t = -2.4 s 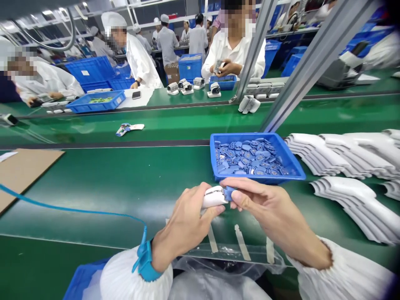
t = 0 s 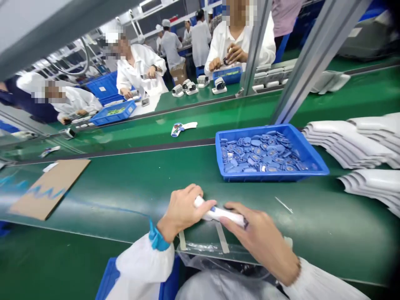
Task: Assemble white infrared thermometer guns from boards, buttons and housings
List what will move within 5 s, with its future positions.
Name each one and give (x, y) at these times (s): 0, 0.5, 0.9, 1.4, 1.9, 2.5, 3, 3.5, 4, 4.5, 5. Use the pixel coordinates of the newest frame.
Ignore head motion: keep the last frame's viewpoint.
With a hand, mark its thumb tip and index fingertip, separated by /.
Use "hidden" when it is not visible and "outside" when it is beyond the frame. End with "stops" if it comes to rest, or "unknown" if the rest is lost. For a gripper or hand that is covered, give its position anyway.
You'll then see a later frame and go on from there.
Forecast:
white thermometer gun: (219, 214) (169, 118) (177, 119) stops
white thermometer gun: (183, 128) (183, 128) (200, 123) (226, 214) (236, 219) (233, 214) (239, 212) (236, 215) (249, 227) (234, 229) (235, 230)
white housing shell: (378, 181) (378, 181) (378, 181) (378, 181) (378, 181) (387, 184) (335, 193) (239, 223) (252, 240) (232, 238) (233, 235)
left hand: (205, 193)/(197, 199) (173, 123)/(170, 126) (193, 119)/(192, 120) (228, 217)/(229, 210) (235, 217)/(240, 218) (226, 205)/(229, 208) (228, 196)/(236, 211) (243, 225)/(236, 205) (232, 236)/(231, 211) (247, 242)/(242, 229) (257, 241)/(249, 227)

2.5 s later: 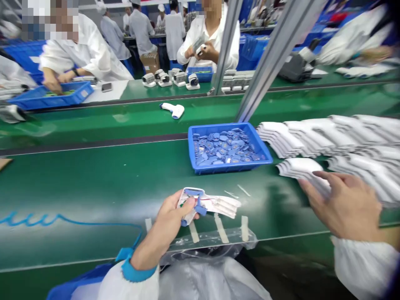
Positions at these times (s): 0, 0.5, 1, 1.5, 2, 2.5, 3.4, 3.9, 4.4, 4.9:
white thermometer gun: (205, 204) (212, 201) (210, 204) (219, 214) (210, 216) (214, 213) (192, 189) (185, 185) (188, 193) (190, 194)
white housing shell: (306, 168) (279, 177) (210, 213) (222, 226) (202, 230) (201, 229) hidden hidden hidden hidden
small blue oval cap: hidden hidden hidden hidden hidden hidden hidden (194, 173) (198, 179) (208, 196)
left hand: (199, 196)/(201, 200) (201, 188)/(208, 201) (213, 213)/(207, 196) (204, 225)/(203, 202) (217, 229)/(212, 218) (225, 226)/(218, 214) (182, 199)/(185, 188) (186, 186)/(188, 182) (192, 193)/(194, 189) (195, 196)/(198, 191)
right hand: (298, 181)/(308, 176) (282, 195)/(286, 178) (213, 213)/(214, 198) (213, 229)/(208, 209) (211, 201)/(213, 208) (214, 182)/(218, 206) (191, 144)/(194, 141) (197, 173)/(186, 171) (199, 183)/(192, 177) (200, 185)/(192, 176)

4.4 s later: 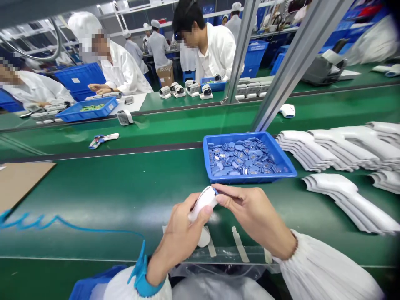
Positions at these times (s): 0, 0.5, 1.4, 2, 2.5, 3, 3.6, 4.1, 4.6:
white thermometer gun: (204, 203) (208, 204) (234, 232) (232, 211) (275, 128) stops
white thermometer gun: (103, 140) (103, 140) (103, 140) (103, 140) (140, 140) (177, 139) (214, 220) (224, 225) (253, 229)
small blue oval cap: (216, 191) (227, 209) (253, 252) hidden hidden hidden hidden hidden hidden
left hand: (210, 205)/(211, 200) (213, 208)/(215, 202) (207, 197)/(208, 211) (208, 194)/(199, 204) unknown
right hand: (217, 195)/(209, 188) (219, 197)/(209, 187) (233, 220)/(229, 244) (224, 225)/(219, 218) unknown

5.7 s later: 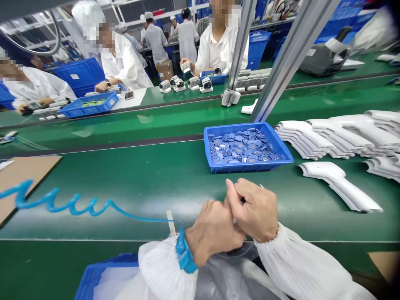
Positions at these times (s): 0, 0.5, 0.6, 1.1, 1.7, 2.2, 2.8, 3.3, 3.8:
white thermometer gun: (236, 208) (237, 221) (236, 220) (227, 203) (205, 194) (191, 187) (185, 177) (193, 168) (223, 185)
white housing shell: hidden (233, 233) (232, 234) (224, 205) (201, 196) hidden hidden hidden hidden
small blue oval cap: hidden hidden hidden hidden hidden hidden (224, 146) (235, 178) (233, 171)
left hand: (238, 223)/(238, 210) (244, 221)/(244, 208) (248, 222)/(245, 209) (236, 211)/(229, 200) (217, 201)/(212, 197) (191, 198)/(188, 186) (187, 187)/(182, 181) (192, 177)/(184, 172) (214, 198)/(214, 188)
right hand: (228, 182)/(238, 204) (236, 185)/(248, 212) (240, 184)/(253, 211) (225, 174)/(230, 196) (203, 171)/(209, 188) (219, 143)/(218, 144) (223, 147)/(220, 146) (237, 175)/(233, 174) (237, 171)/(235, 167)

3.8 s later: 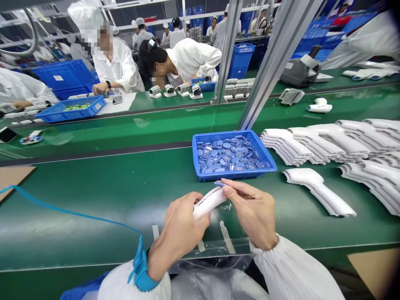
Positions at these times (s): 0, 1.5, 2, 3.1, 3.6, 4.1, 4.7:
white thermometer gun: (208, 203) (218, 279) (206, 270) (203, 206) (211, 205) (213, 230) (206, 223)
small blue oval cap: (220, 183) hidden (255, 259) (216, 199) hidden hidden hidden
left hand: (202, 212)/(202, 201) (225, 262)/(237, 279) (215, 269)/(219, 264) (211, 208)/(213, 201) (214, 213)/(215, 211) (204, 201)/(197, 220) (195, 181)/(194, 201)
right hand: (224, 184)/(223, 179) (227, 259)/(212, 264) (247, 260)/(232, 242) (216, 202)/(209, 193) (220, 206)/(213, 199) (207, 231)/(202, 229) (204, 226)/(204, 235)

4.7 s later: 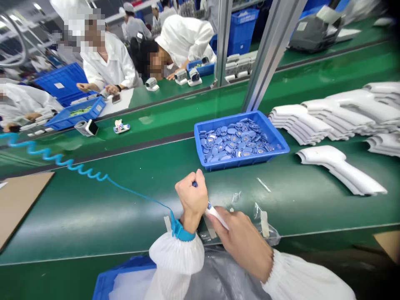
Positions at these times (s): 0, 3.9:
white thermometer gun: (213, 212) (221, 99)
open thermometer body with circuit board: (121, 127) (233, 204)
left hand: (199, 171)/(199, 192) (234, 211)/(227, 202)
right hand: (211, 215)/(213, 223) (271, 220)/(259, 209)

